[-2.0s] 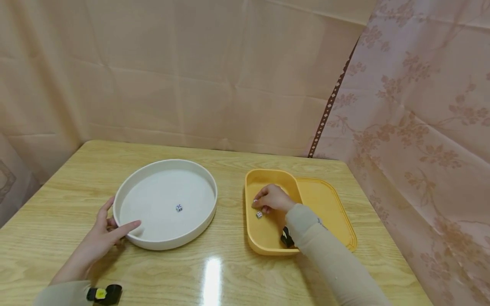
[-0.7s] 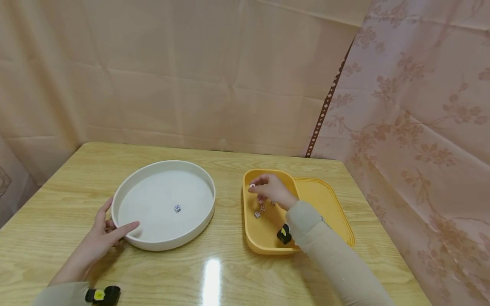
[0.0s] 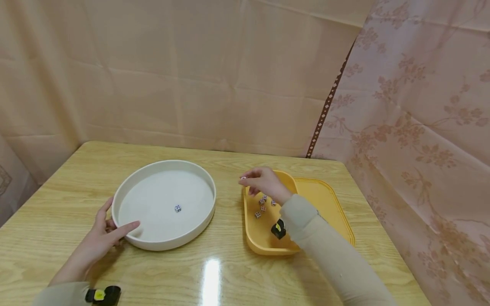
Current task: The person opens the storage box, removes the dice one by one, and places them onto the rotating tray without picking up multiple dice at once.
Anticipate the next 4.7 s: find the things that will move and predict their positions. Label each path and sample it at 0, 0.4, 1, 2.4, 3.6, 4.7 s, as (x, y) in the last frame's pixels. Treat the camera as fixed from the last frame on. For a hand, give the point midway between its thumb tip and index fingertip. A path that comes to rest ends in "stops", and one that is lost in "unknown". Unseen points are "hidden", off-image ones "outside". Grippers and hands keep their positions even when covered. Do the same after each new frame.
small white die: (243, 178) (233, 176) (218, 178) (199, 184) hidden (191, 217)
right hand: (240, 180) (229, 179) (214, 181) (195, 187) (181, 197) (181, 198)

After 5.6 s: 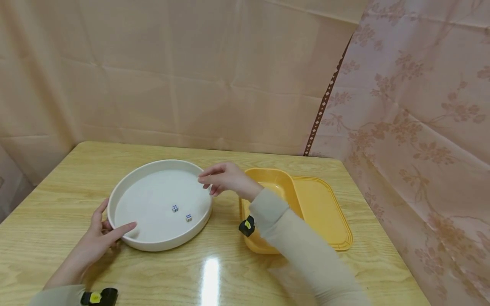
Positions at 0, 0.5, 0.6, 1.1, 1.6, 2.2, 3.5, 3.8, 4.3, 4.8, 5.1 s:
right hand: (200, 179) (223, 172) (228, 172) (242, 182) (251, 188) (258, 198) (260, 211) (260, 212) (259, 210) (258, 208) (256, 208)

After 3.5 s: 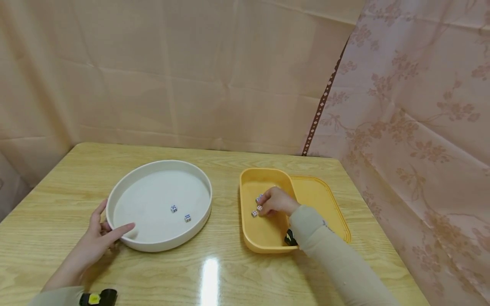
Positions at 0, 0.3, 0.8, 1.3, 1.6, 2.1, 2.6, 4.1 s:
small white die: (260, 208) (259, 209) (257, 207) (257, 203) (254, 203) (251, 198) (248, 194) (215, 185)
right hand: (260, 210) (259, 212) (258, 209) (258, 207) (255, 207) (251, 202) (248, 196) (215, 188)

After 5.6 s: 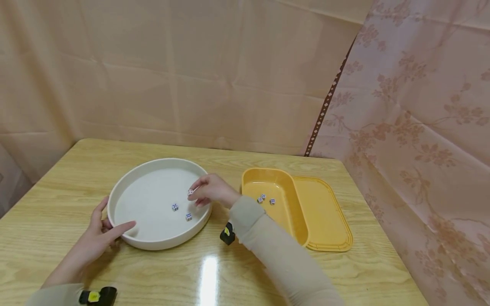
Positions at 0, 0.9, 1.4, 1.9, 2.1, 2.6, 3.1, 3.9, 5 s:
right hand: (189, 196) (191, 198) (190, 200) (189, 199) (188, 198) (192, 196) (206, 196) (232, 196) (247, 215)

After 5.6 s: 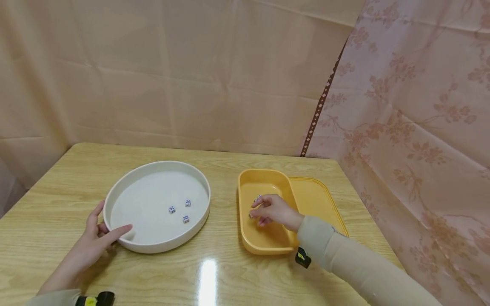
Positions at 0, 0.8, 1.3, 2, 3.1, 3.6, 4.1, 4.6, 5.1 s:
small white die: hidden (252, 215) (252, 218) (250, 216) (247, 209) (245, 202) (233, 196) (219, 191) (201, 191)
right hand: (252, 211) (250, 217) (251, 221) (250, 219) (246, 213) (243, 205) (231, 198) (217, 193) (200, 194)

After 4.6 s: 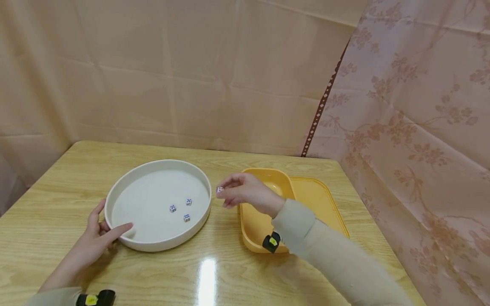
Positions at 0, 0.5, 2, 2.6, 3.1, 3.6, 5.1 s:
small white die: (220, 190) (203, 189) (174, 209) (173, 216) (174, 216) (174, 225) (173, 225)
right hand: (218, 192) (201, 193) (171, 213) (171, 219) (172, 220) (173, 219) (205, 194)

